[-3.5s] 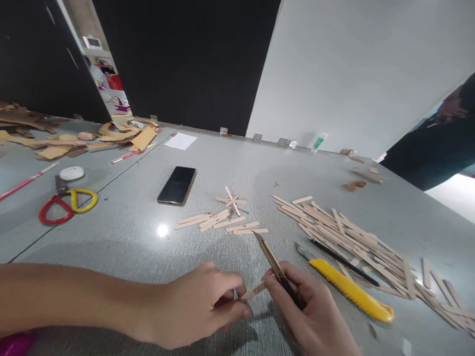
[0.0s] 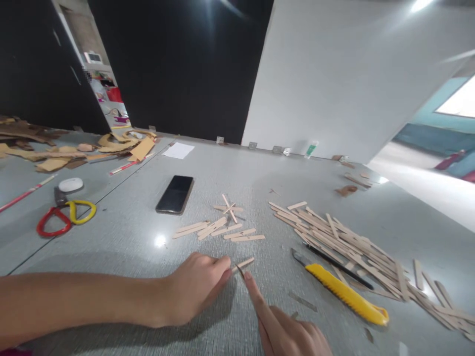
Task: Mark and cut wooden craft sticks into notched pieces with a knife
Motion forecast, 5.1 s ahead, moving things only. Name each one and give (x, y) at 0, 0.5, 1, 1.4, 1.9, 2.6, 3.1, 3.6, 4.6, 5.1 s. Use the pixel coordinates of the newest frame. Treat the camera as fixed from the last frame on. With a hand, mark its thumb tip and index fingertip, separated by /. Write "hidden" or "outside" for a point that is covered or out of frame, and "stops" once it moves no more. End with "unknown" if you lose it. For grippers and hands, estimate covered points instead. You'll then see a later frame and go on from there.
left hand: (228, 270)/(220, 285) (229, 269)/(222, 284) (232, 269)/(223, 278) (232, 265)/(226, 278) (232, 265)/(229, 277) (233, 263)/(227, 274) (234, 265)/(227, 277) stops
right hand: (272, 317)/(253, 277) (276, 317)/(254, 277) (269, 307)/(250, 271) (269, 307)/(252, 269) (266, 303)/(249, 267) (266, 303)/(248, 268) (266, 305)/(247, 270) (268, 306)/(255, 267) (269, 305)/(246, 269) (271, 308)/(253, 267)

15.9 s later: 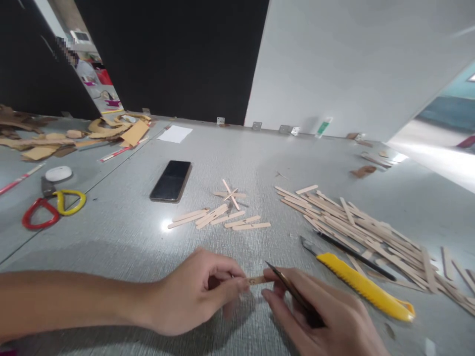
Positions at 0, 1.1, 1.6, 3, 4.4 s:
slim metal craft knife: (294, 294) (267, 299) (293, 265) (303, 277) (295, 278)
marked wooden craft stick: (256, 281) (253, 280) (262, 265) (253, 277) (255, 286)
left hand: (249, 280)/(243, 303) (266, 342)/(260, 307) (242, 276)/(240, 299) (251, 271)/(253, 282) (241, 287)/(249, 295)
right hand: (271, 289)/(268, 292) (259, 292)/(257, 306) (276, 259)/(271, 260) (267, 270)/(259, 281) (256, 282)/(258, 291)

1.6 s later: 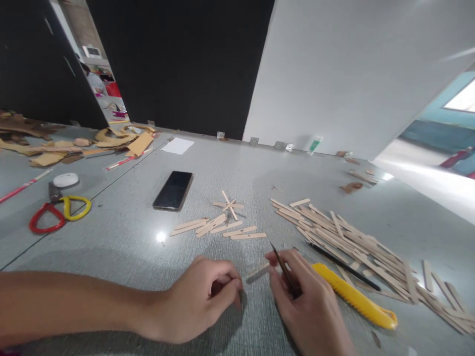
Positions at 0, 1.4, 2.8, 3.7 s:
slim metal craft knife: (286, 272) (294, 282) (288, 285) (292, 288)
marked wooden craft stick: (258, 272) (250, 283) (251, 291) (244, 291)
left hand: (240, 282)/(237, 305) (248, 276)/(249, 288) (239, 291)/(246, 300) (229, 273)/(227, 290)
right hand: (271, 267)/(266, 267) (262, 275)/(254, 287) (252, 287)/(254, 297) (257, 285)/(257, 295)

